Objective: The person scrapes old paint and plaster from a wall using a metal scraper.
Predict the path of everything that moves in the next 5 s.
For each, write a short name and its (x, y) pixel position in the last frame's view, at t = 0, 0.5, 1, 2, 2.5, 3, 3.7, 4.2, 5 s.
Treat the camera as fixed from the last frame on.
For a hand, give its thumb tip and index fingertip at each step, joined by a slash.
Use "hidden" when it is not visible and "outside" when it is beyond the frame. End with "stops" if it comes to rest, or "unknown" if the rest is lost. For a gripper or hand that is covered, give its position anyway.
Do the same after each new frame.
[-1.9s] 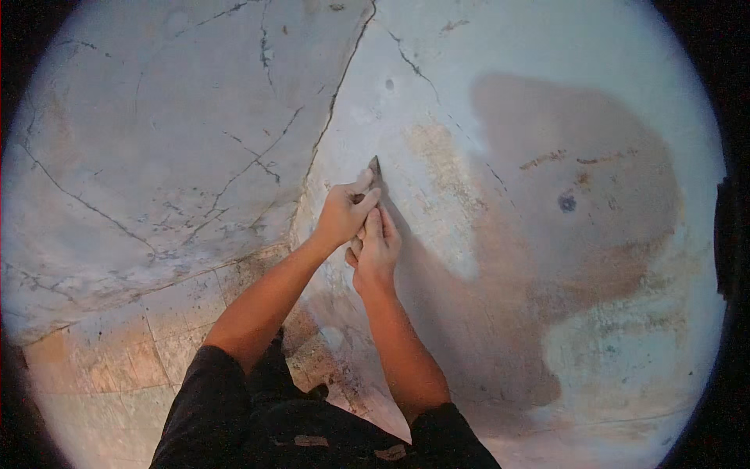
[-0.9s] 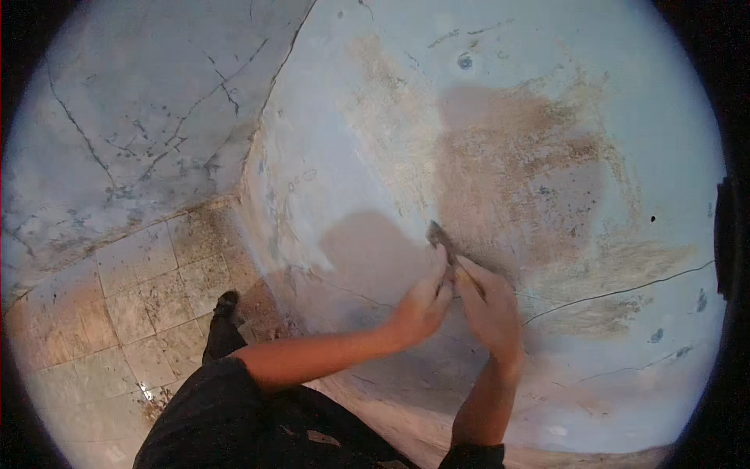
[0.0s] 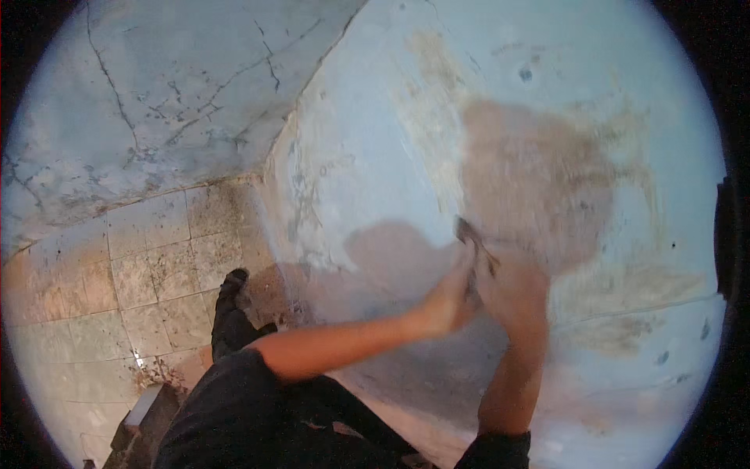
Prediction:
metal scraper with wooden handle: (478, 244) (437, 264) (455, 287) (386, 257) (332, 313) (304, 328) (305, 275) (307, 238) (476, 62)
left hand: (479, 295)/(466, 239) (428, 257)/(426, 246) (448, 253)/(461, 273) (372, 222)/(370, 228) (151, 346)/(148, 342) (183, 254)/(190, 244) (95, 298)/(92, 278) (123, 206)/(129, 196) (470, 8)/outside
right hand: (481, 253)/(488, 263) (438, 289)/(441, 275) (462, 304)/(455, 289) (388, 268)/(378, 270) (328, 324)/(324, 324) (285, 330)/(274, 318) (265, 376)/(267, 381) (297, 246)/(320, 237) (457, 72)/(499, 59)

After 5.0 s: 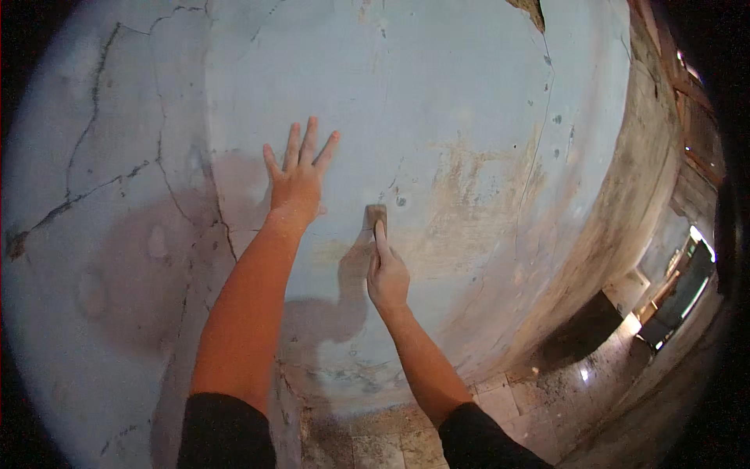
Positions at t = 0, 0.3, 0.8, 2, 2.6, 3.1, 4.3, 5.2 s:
metal scraper with wooden handle: (379, 232) (385, 201) (390, 220) (370, 236) (378, 171) (385, 174) (364, 216) (365, 253)
right hand: (378, 247)/(385, 216) (385, 211)/(395, 178) (391, 227)/(401, 198) (372, 237)/(379, 206) (374, 201)/(379, 163) (383, 199)/(392, 167) (365, 230)/(376, 197) (369, 265)/(373, 240)

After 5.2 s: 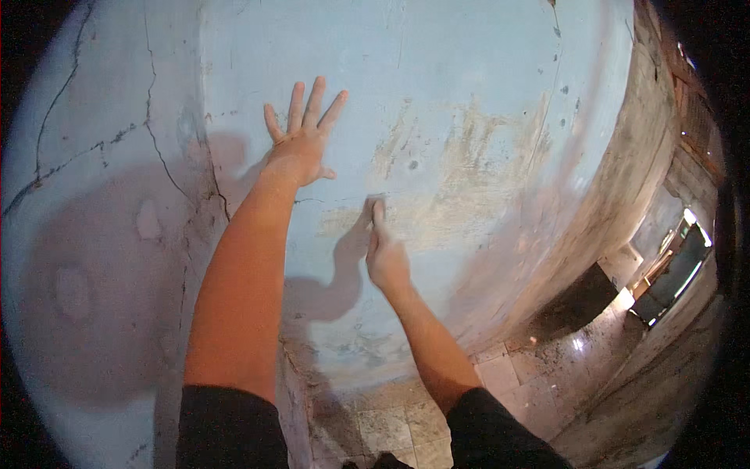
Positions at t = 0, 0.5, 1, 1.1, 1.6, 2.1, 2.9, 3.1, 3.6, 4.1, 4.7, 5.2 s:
metal scraper with wooden handle: (375, 219) (398, 343) (353, 316) (355, 280) (353, 144) (356, 157) (361, 168) (361, 214) (372, 213) (379, 199) (360, 168) (352, 146)
right hand: (379, 232)/(383, 205) (384, 356)/(386, 343) (381, 364)/(385, 332) (401, 348)/(404, 316) (505, 162)/(512, 145) (468, 82)/(467, 58) (468, 82)/(467, 56) unknown

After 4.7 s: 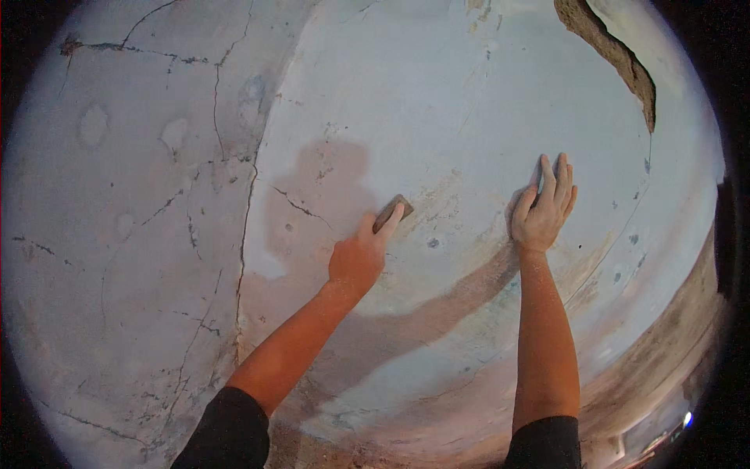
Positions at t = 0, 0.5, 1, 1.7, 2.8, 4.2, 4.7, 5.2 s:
metal scraper with wooden handle: (386, 220) (388, 195) (396, 202) (392, 212) (386, 211) (369, 197) (292, 367) (350, 365)
left hand: (371, 249)/(393, 215) (372, 230)/(394, 189) (377, 234)/(407, 194) (373, 238)/(405, 205) (371, 231)/(403, 198) (343, 216)/(386, 193) (301, 356)/(304, 349) (347, 350)/(351, 348)

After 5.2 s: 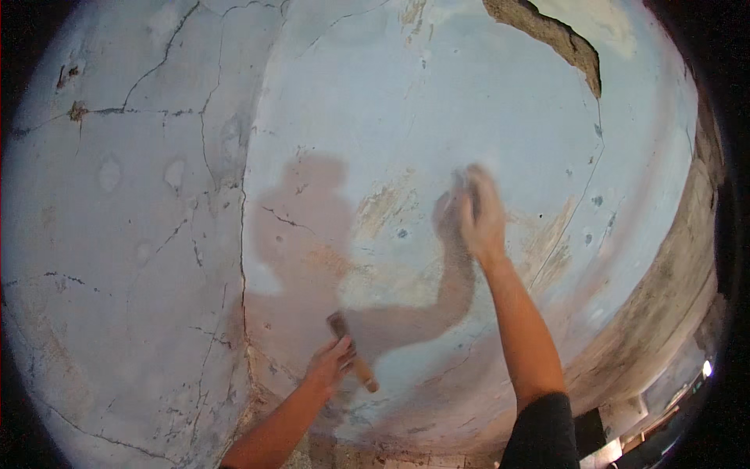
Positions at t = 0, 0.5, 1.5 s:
metal scraper with wooden handle: (352, 353) (474, 239) (464, 218)
left hand: (347, 339)/(351, 338) (470, 239)/(475, 245) (445, 208)/(458, 214)
right hand: (466, 200)/(465, 177) (485, 263)/(475, 227) (483, 236)/(459, 208)

